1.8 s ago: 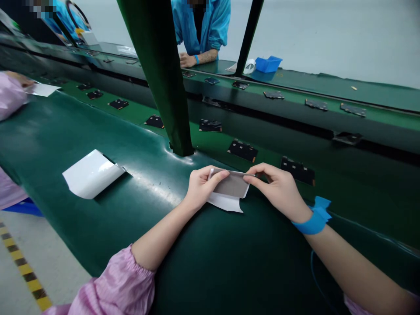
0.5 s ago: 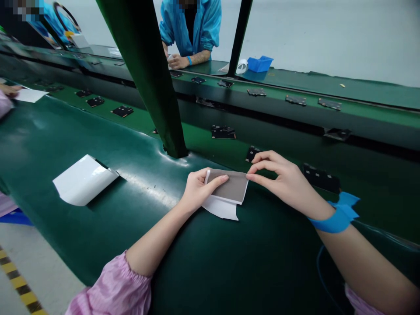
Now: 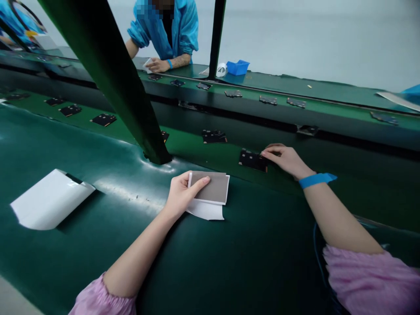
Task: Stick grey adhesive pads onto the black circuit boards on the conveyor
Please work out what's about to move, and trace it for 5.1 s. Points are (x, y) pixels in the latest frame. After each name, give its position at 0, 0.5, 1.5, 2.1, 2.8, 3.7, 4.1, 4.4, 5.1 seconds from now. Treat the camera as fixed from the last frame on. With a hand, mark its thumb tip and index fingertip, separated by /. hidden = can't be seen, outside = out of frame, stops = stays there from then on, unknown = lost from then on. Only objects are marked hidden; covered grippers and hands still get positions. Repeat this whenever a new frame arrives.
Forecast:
black circuit board: (364, 188) (364, 188) (364, 188) (364, 188) (364, 188) outside outside outside outside
black circuit board: (253, 160) (253, 160) (253, 160) (253, 160) (334, 175) outside stops
black circuit board: (214, 136) (214, 136) (214, 136) (214, 136) (214, 136) (214, 136) (214, 136) (344, 159) (395, 204)
right hand: (259, 150)/(262, 155) (267, 158)/(270, 161) (241, 153)/(242, 158) (252, 140)/(252, 143) (304, 151)/(312, 158) (384, 182)/(400, 185) (398, 186)/(402, 192) (297, 157)/(310, 161) (235, 177)/(233, 180)

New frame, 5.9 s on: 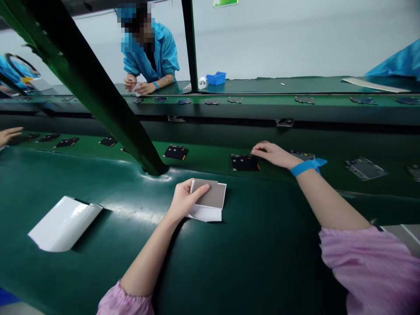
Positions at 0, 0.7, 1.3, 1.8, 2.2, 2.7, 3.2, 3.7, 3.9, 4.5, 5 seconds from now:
black circuit board: (245, 163) (245, 163) (285, 153) (327, 179) stops
black circuit board: (176, 152) (176, 152) (176, 152) (176, 152) (176, 152) (176, 152) (176, 152) (176, 152) (176, 152) (242, 156) (238, 156)
right hand: (248, 150)/(251, 155) (262, 157)/(263, 152) (294, 147)/(292, 141) (215, 179)/(218, 181) (219, 172)/(222, 177) (224, 152)/(225, 155) (232, 154)/(234, 158) (240, 155)/(243, 158) (244, 155)/(246, 157) (260, 148)/(266, 144) (244, 156)/(248, 146)

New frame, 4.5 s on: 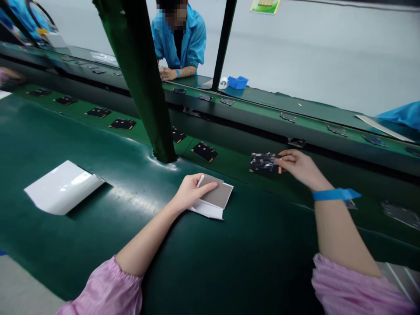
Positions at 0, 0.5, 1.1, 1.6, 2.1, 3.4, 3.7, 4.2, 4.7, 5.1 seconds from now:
black circuit board: (264, 164) (256, 162) (347, 210) stops
black circuit board: (205, 152) (205, 152) (205, 152) (205, 152) (235, 163) (263, 176) stops
black circuit board: (177, 135) (177, 135) (177, 135) (177, 135) (177, 135) (177, 135) (177, 135) (177, 135) (177, 135) (243, 159)
right hand: (271, 160)/(277, 158) (253, 164)/(258, 156) (226, 173)/(228, 178) (236, 158)/(238, 163) (242, 162)/(245, 166) (220, 176)/(222, 180) (219, 179)/(222, 184) (241, 155)/(243, 161) (245, 156)/(247, 161) (252, 160)/(255, 159)

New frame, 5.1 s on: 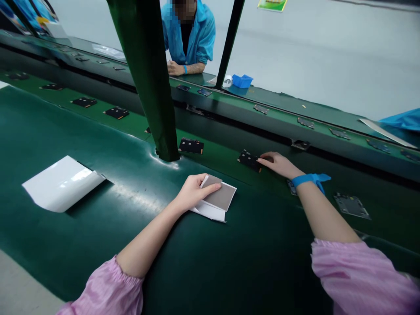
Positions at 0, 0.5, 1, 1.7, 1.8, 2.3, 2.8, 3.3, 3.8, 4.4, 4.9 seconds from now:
black circuit board: (250, 160) (268, 160) (314, 207) stops
black circuit board: (192, 146) (192, 146) (192, 146) (192, 146) (192, 146) (192, 146) (232, 161) (252, 169) (352, 215) stops
right hand: (256, 161)/(259, 159) (278, 162)/(279, 157) (228, 177)/(227, 178) (225, 152)/(228, 155) (224, 152)/(226, 155) (230, 156)/(232, 158) (242, 165)/(249, 159) (246, 167)/(246, 167) (219, 175)/(221, 180) (230, 151)/(232, 155) (233, 152)/(235, 156)

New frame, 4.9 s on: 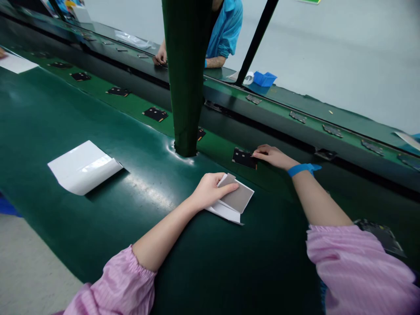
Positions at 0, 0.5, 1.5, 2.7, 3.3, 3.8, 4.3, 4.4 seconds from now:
black circuit board: (245, 158) (252, 162) (389, 238) stops
black circuit board: (200, 134) (200, 134) (200, 134) (200, 134) (244, 157) (303, 158) (335, 198) (335, 198)
right hand: (252, 155)/(253, 159) (259, 161)/(261, 155) (238, 177)/(238, 178) (238, 149)/(239, 153) (246, 161)/(252, 158) (287, 157)/(285, 155) (240, 175)/(237, 175) (232, 178)/(231, 179)

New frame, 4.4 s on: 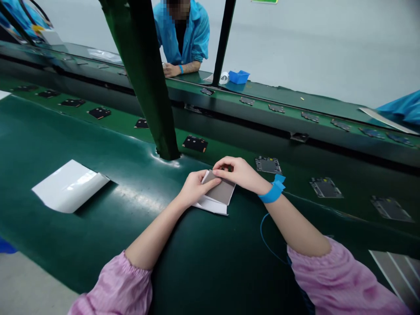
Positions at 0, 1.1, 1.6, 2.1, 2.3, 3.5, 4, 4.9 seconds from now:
black circuit board: (195, 144) (195, 144) (195, 144) (195, 144) (236, 154) (402, 189) stops
right hand: (213, 172)/(213, 173) (231, 152)/(230, 155) (226, 149)/(227, 152) (235, 151)/(237, 143) (237, 162)/(241, 153) (217, 185)/(221, 176) (215, 183)/(222, 177) (226, 186)/(230, 166)

